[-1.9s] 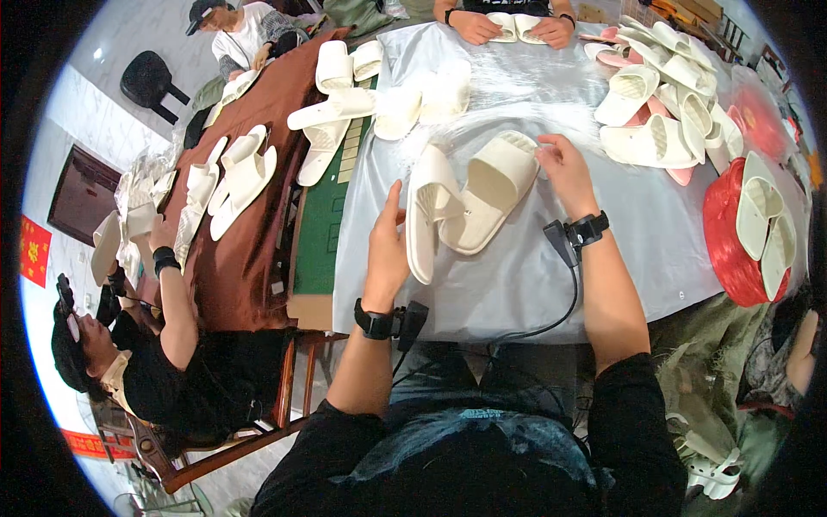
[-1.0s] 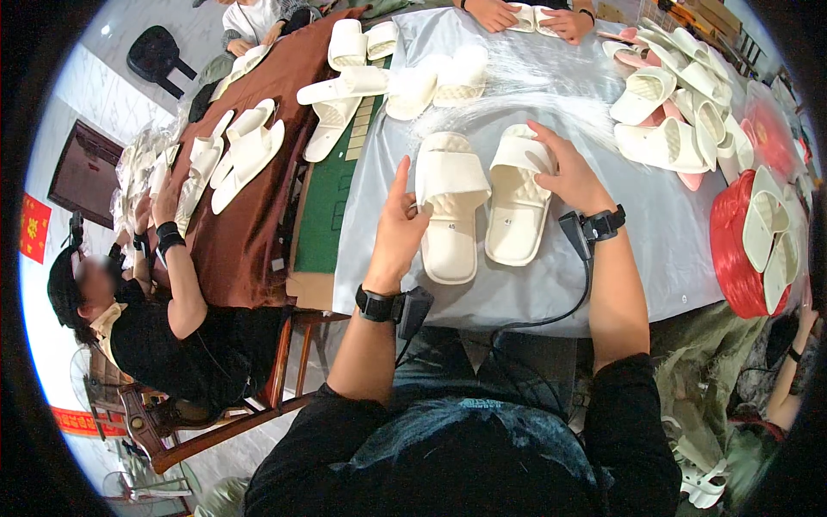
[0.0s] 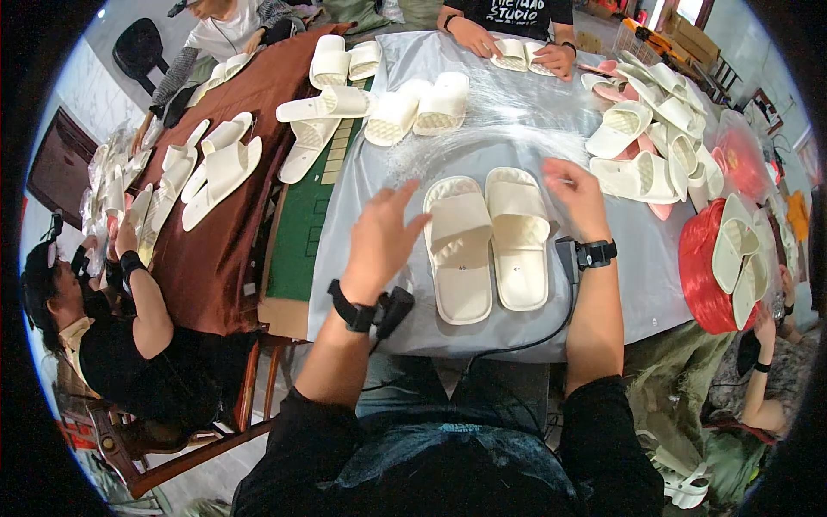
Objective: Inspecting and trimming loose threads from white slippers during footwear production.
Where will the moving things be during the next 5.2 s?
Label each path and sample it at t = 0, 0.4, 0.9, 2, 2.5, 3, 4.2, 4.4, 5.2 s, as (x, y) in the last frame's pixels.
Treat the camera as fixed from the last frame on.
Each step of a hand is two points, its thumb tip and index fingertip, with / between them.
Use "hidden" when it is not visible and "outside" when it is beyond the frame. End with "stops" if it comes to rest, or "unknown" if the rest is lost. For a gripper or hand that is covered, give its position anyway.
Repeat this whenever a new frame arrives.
thin clear plastic tie: hidden hidden hidden hidden hidden hidden (129, 254) (146, 291) (480, 327)
left hand: (426, 218)/(414, 183) (413, 170)/(416, 150) (411, 185)/(422, 165) (411, 175)/(413, 152) (407, 173)/(404, 166) (399, 170)/(395, 167) (112, 253)/(117, 255) (95, 325)/(107, 320) (455, 311)/(443, 306)
right hand: (544, 186)/(542, 165) (600, 167)/(602, 161) (577, 188)/(578, 188) (631, 171)/(631, 181) (593, 194)/(599, 153) (573, 188)/(559, 154) (469, 156)/(451, 136) (466, 147)/(449, 120) (509, 343)/(511, 358)

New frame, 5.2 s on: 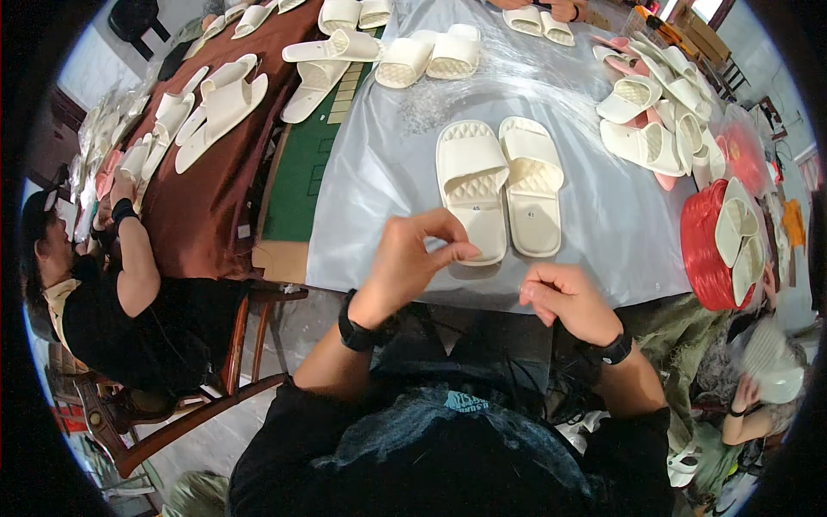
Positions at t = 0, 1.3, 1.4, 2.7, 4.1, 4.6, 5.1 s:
thin clear plastic tie: (498, 269) (485, 181) (485, 181) (474, 181) (474, 186) stops
left hand: (473, 250)/(460, 245) (482, 129)/(464, 137) (483, 131)/(464, 138) (457, 130)/(451, 135) (448, 123)/(439, 118) (460, 136)/(441, 132) (443, 126)/(439, 126)
right hand: (527, 287)/(527, 305) (475, 178)/(472, 182) (472, 178)/(471, 182) (475, 177)/(474, 175) (477, 180)/(472, 176) (475, 176)/(471, 174) (480, 182)/(475, 177)

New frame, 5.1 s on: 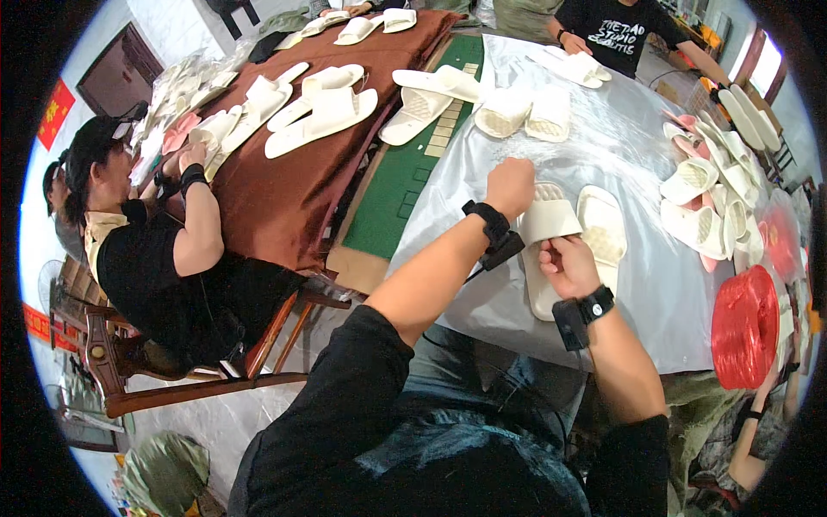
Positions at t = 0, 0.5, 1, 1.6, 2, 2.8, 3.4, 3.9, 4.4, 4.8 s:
white slipper (right foot): (603, 235) (603, 235) (603, 235) (603, 235) (603, 235) (594, 246) (599, 248) (602, 247) (610, 256) (610, 256)
thin clear plastic tie: (547, 243) (570, 251) (596, 260) (595, 234) (595, 233) (553, 189) (553, 188) (554, 183) (578, 190) (549, 194)
left hand: (526, 179)/(522, 178) (569, 153)/(565, 157) (599, 184)/(596, 185) (598, 191)/(595, 191) (608, 203)/(588, 193) (552, 175)/(548, 179) (552, 182)/(547, 178) (553, 179)/(550, 178) (575, 185)/(575, 184) (543, 181)/(546, 180)
right hand: (552, 237)/(548, 232) (622, 298)/(606, 289) (602, 266)/(595, 285) (592, 234)/(595, 240) (592, 233)/(593, 238) (607, 249)/(620, 234) (606, 257)/(623, 224) (609, 259)/(631, 222) (586, 197)/(585, 179) (562, 195)/(563, 194)

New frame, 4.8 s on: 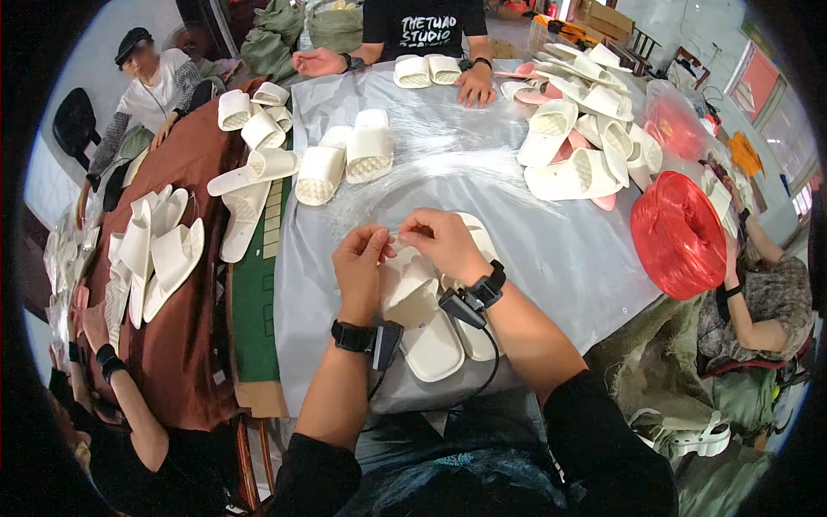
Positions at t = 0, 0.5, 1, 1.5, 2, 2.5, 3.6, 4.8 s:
thin clear plastic tie: (393, 240) (396, 235) (389, 236) (392, 235) (390, 237) (402, 238) (405, 237) (410, 235)
left hand: (380, 231)/(384, 226) (378, 233)/(379, 231) (373, 233)/(373, 230) (382, 234)/(381, 230) (381, 236)/(379, 233) (389, 236)/(387, 231) (390, 232)/(398, 233) (401, 235)/(400, 235)

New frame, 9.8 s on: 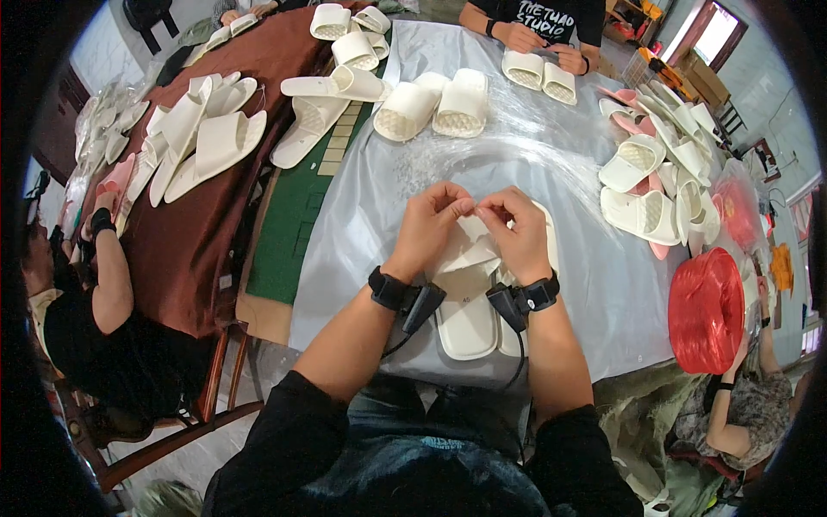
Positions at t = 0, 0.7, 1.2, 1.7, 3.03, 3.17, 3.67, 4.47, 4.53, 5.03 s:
white slipper (left foot): (465, 287) (465, 287) (464, 255) (717, 238) (743, 376) stops
white slipper (right foot): (514, 321) (514, 321) (528, 233) (748, 281) (750, 331) stops
pair of white slippers: (220, 150) (220, 150) (220, 150) (220, 150) (220, 150) (220, 150) (217, 116) (284, 130) (292, 131) (219, 88)
left hand: (470, 202)/(469, 206) (356, 142)/(366, 141) (247, 164)/(242, 178) (302, 148)/(299, 151) (299, 124)/(296, 118) (227, 127)/(217, 109) (175, 98)/(176, 84) (267, 132)/(261, 112) (271, 126)/(263, 117) (190, 82)/(190, 93)
right hand: (484, 211)/(487, 207) (572, 240)/(571, 229) (485, 271)/(495, 243) (708, 259)/(736, 255) (459, 226)/(462, 237) (482, 203)/(481, 214) (474, 199)/(470, 210) (469, 204)/(463, 213) (473, 207)/(467, 215) (444, 209)/(441, 219)

